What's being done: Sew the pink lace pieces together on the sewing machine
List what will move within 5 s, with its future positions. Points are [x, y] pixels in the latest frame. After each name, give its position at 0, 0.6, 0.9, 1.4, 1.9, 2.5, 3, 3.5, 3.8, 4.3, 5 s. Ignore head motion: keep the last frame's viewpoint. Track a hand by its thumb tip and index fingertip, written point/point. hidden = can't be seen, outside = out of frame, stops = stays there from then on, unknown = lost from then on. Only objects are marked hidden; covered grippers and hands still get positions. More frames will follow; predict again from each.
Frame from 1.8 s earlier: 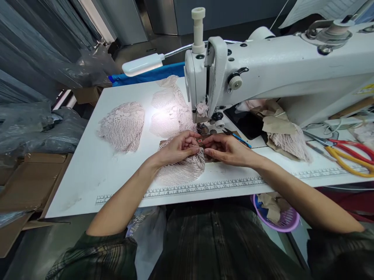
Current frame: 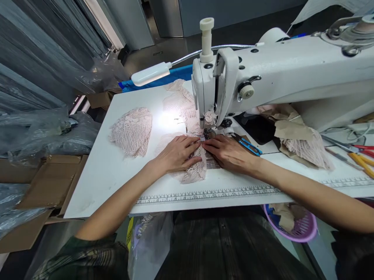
left hand: [201, 158]/[202, 147] [199, 172]/[204, 166] [206, 178]/[210, 176] [204, 173]/[205, 174] [202, 162]/[203, 162] [206, 168]/[209, 166] [203, 167]/[206, 166] [204, 167]/[206, 166] [204, 168]/[206, 168] [203, 155]/[203, 147] [204, 155]/[206, 145]
right hand: [213, 153]/[202, 149] [254, 229]/[256, 237] [217, 161]/[204, 156] [215, 154]/[202, 150] [217, 155]/[205, 152] [216, 153]/[203, 148] [216, 153]/[204, 148] [219, 154]/[205, 150] [216, 159]/[204, 157] stops

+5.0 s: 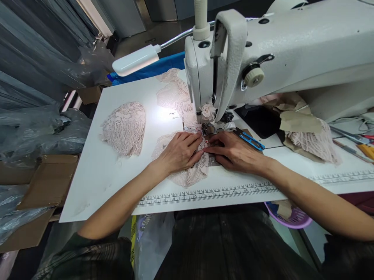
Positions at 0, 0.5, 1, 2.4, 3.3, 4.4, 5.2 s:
pink lace piece: [183, 159] [183, 154] [183, 154] [182, 153] [181, 153] [181, 151] [181, 146]
right hand: [215, 156]/[203, 153] [216, 153]/[203, 151] [215, 153]/[203, 149] [216, 151]/[204, 148] [214, 151]/[202, 149] [214, 151]/[203, 145] [218, 142]/[210, 134]

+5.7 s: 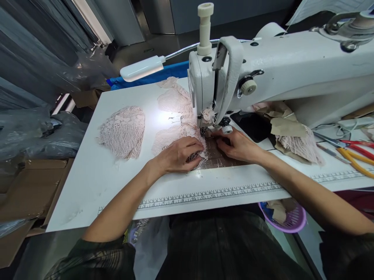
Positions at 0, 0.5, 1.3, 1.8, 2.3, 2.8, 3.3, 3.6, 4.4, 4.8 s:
left hand: [201, 157]/[205, 152] [199, 147]/[201, 147] [205, 157]/[205, 156] [201, 161]/[204, 158] [220, 235]/[220, 211] [182, 171]/[183, 164] [199, 216]/[198, 199] [198, 213]/[200, 218] outside [194, 173]/[184, 173]
right hand: [219, 142]/[214, 144] [221, 142]/[212, 142] [216, 151]/[203, 143] [216, 150]/[202, 146] [216, 151]/[203, 147] [216, 150]/[203, 147] [214, 155]/[201, 149] [191, 172]/[185, 167] [190, 164]/[194, 169] [188, 164]/[190, 168]

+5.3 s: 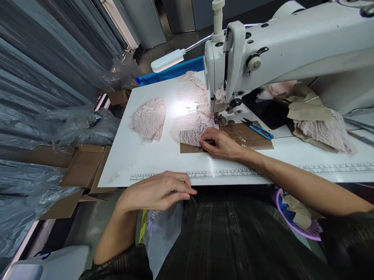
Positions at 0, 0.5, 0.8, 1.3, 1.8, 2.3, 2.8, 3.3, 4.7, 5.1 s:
left hand: [191, 192]/[194, 195] [195, 134]/[198, 131] [213, 141]/[217, 139] [215, 137]/[214, 138] [216, 139]/[216, 140] [214, 141]/[216, 141] [212, 137]/[216, 135] [215, 132]/[215, 133] stops
right hand: [201, 144]/[202, 148] [212, 172]/[215, 172] [231, 130]/[229, 134] [229, 128]/[222, 126] [228, 131]/[217, 128] [227, 136]/[216, 132] [224, 132]/[216, 126] [234, 126]/[229, 121] [232, 126]/[226, 125] [226, 132]/[215, 126]

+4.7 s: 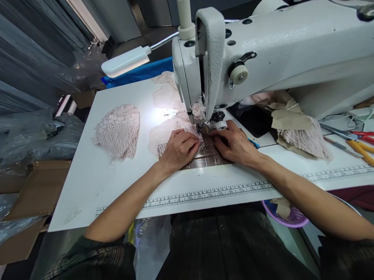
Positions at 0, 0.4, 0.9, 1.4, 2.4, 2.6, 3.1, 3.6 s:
pink lace piece: [174, 137] [173, 137] [174, 138] [173, 140] [171, 136] [170, 134] [169, 131] [169, 130]
left hand: [199, 144]/[199, 146] [199, 147]/[200, 148] [198, 151]/[201, 149] [200, 152]/[199, 150] [198, 152]/[198, 141] [197, 152]/[198, 139] [198, 152]/[198, 136] [199, 151]/[197, 133]
right hand: [217, 139]/[210, 136] [211, 145]/[199, 137] [215, 140]/[202, 135] [212, 147]/[200, 144] [208, 147]/[200, 139] [208, 146]/[200, 138] [213, 133]/[211, 138] [212, 135]/[214, 132]

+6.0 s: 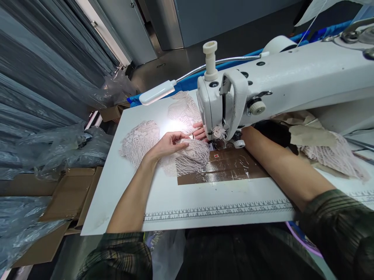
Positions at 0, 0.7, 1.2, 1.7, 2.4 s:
pink lace piece: [187, 157] [187, 157] [187, 158] [189, 166] [191, 166]
left hand: [191, 146]/[190, 143] [190, 146]/[189, 145] [192, 149]/[189, 150] [200, 158]/[199, 157] [201, 156]/[199, 157]

